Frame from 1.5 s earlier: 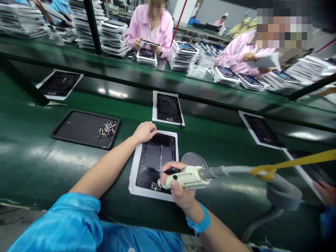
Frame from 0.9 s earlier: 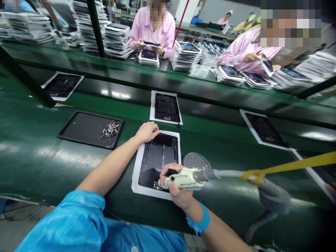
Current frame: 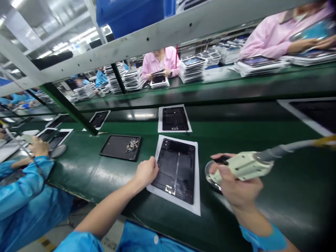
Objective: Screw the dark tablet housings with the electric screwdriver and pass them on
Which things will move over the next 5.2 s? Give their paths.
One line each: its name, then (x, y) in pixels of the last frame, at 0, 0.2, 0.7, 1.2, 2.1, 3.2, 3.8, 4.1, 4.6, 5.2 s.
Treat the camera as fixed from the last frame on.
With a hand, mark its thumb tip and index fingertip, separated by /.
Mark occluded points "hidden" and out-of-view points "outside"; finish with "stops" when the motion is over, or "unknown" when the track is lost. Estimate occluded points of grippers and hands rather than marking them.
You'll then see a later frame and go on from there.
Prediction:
pale green electric screwdriver: (244, 167) (243, 165) (236, 162) (233, 161) (236, 155) (238, 157) stops
dark tablet housing on white sheet: (176, 170) (166, 150) (138, 115) (129, 118) stops
dark tablet housing on white sheet: (175, 119) (175, 119) (175, 119) (170, 115) (184, 195) stops
left hand: (155, 164)/(156, 165) (148, 143)/(151, 141) (126, 115)/(125, 115) (164, 130)/(166, 131) (178, 242)/(177, 238) (126, 144)/(126, 143) (124, 144)/(125, 145) (123, 145)/(123, 146) (157, 157)/(159, 159) (168, 165)/(166, 161)
right hand: (215, 162)/(219, 158) (216, 160)/(220, 157) (213, 157)/(215, 154) (211, 159)/(211, 155) (216, 155)/(217, 151) (215, 156)/(219, 152) (216, 157)/(217, 155) (216, 156)/(219, 152) (216, 156)/(219, 151) (216, 157)/(218, 154)

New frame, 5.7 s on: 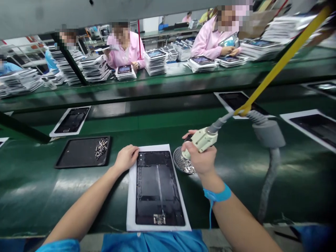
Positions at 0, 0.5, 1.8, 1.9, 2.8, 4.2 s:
pale green electric screwdriver: (202, 140) (204, 147) (187, 143) (167, 141) (144, 138) (206, 146)
dark tablet housing on white sheet: (158, 185) (158, 185) (158, 185) (158, 185) (158, 185) (153, 153)
left hand: (137, 150)/(139, 153) (138, 152)/(140, 154) (136, 147)/(140, 145) (135, 147)/(140, 145) (135, 146)/(140, 147) (148, 129)/(148, 129)
right hand: (185, 141)/(189, 133) (187, 146)/(191, 140) (171, 143)/(174, 138) (153, 143)/(156, 137) (132, 141)/(136, 135) (187, 145)/(191, 140)

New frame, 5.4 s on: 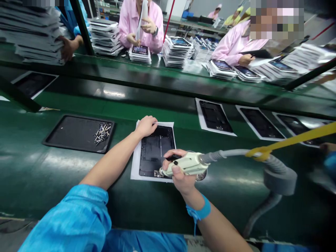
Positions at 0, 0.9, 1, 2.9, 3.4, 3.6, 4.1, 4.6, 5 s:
pale green electric screwdriver: (186, 165) (228, 159) (226, 157) (214, 154) (223, 148) (220, 148) (217, 150) stops
dark tablet housing on white sheet: (156, 151) (161, 151) (160, 150) (113, 97) stops
dark tablet housing on white sheet: (215, 116) (215, 116) (215, 116) (199, 109) (162, 142) (158, 173) (156, 188) stops
left hand: (156, 123)/(157, 124) (140, 152)/(130, 152) (138, 152)/(132, 153) (181, 109)/(178, 109) (143, 141)/(139, 143) (136, 177)/(134, 175) (120, 176)/(118, 170) (94, 141)/(96, 141) (94, 137)/(98, 138)
right hand: (171, 165)/(173, 153) (208, 154)/(209, 147) (208, 152)/(209, 147) (205, 154)/(206, 147) (209, 147)/(208, 144) (204, 147)/(205, 144) (200, 148)/(201, 143) stops

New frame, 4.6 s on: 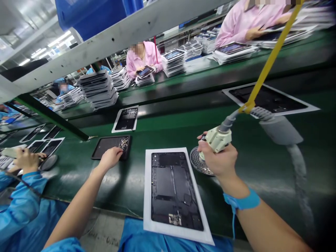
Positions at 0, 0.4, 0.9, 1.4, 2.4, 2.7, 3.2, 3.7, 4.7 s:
pale green electric screwdriver: (216, 139) (216, 139) (215, 140) (215, 139) (216, 140) (216, 141) (212, 145) (210, 147) (164, 138)
left hand: (120, 152)/(122, 152) (120, 149)/(124, 150) (119, 147)/(119, 150) (146, 153)/(146, 151) (154, 161)/(155, 157) (154, 162)/(155, 155) (151, 153)/(154, 153) (151, 152)/(155, 153) (151, 154)/(158, 154)
right hand: (197, 141)/(201, 136) (197, 141)/(201, 137) (197, 141)/(201, 136) (197, 141)/(200, 137) (197, 141)/(200, 137) (198, 142)/(201, 139) (193, 147)/(195, 141) (192, 149)/(195, 142) (153, 140)/(156, 136)

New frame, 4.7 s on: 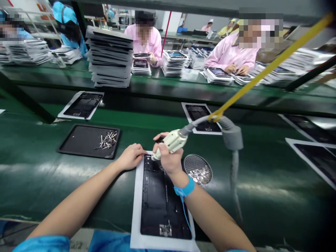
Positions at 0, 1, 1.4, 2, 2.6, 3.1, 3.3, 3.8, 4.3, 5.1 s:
pale green electric screwdriver: (171, 143) (183, 142) (236, 154) (231, 156) (230, 157) (192, 171) (189, 170) (203, 165) (226, 159) (218, 157)
dark tablet housing on white sheet: (163, 197) (163, 197) (163, 195) (162, 158) (161, 158) (161, 158) (161, 158) (161, 158) (156, 151) (129, 107)
left hand: (141, 155)/(148, 155) (139, 154)/(146, 156) (159, 156)/(157, 153) (159, 131)/(158, 134) (159, 131)/(158, 133) (161, 132)/(160, 134) (160, 132)/(160, 134) (151, 136)/(148, 133) (135, 144)/(134, 146) (146, 114)/(146, 114)
right hand: (158, 143)/(160, 138) (169, 141)/(171, 136) (219, 148)/(222, 145) (212, 151)/(215, 148) (212, 152)/(217, 148) (178, 173)/(177, 161) (175, 172)/(175, 161) (188, 165)/(188, 156) (208, 156)/(209, 153) (203, 156)/(203, 152)

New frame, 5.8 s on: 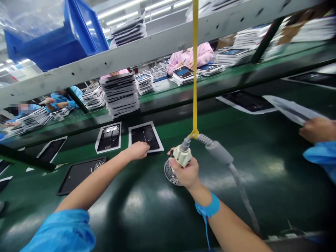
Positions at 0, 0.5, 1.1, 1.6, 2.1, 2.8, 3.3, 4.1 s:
pale green electric screwdriver: (182, 155) (183, 155) (183, 157) (183, 157) (183, 156) (184, 156) (189, 155) (190, 155)
dark tablet housing on white sheet: (145, 137) (151, 205) stops
left hand: (145, 152)/(146, 155) outside (94, 176)/(96, 178) (94, 172)/(93, 175) (117, 172)/(119, 172) (136, 183)/(135, 176) (131, 164)/(134, 166) (132, 165)/(135, 168)
right hand: (168, 157)/(170, 153) (169, 159)/(170, 155) (168, 160)/(169, 156) (168, 159)/(170, 155) (169, 159)/(170, 156) (169, 160)/(171, 155) (174, 157)/(176, 155) (175, 155)/(179, 152)

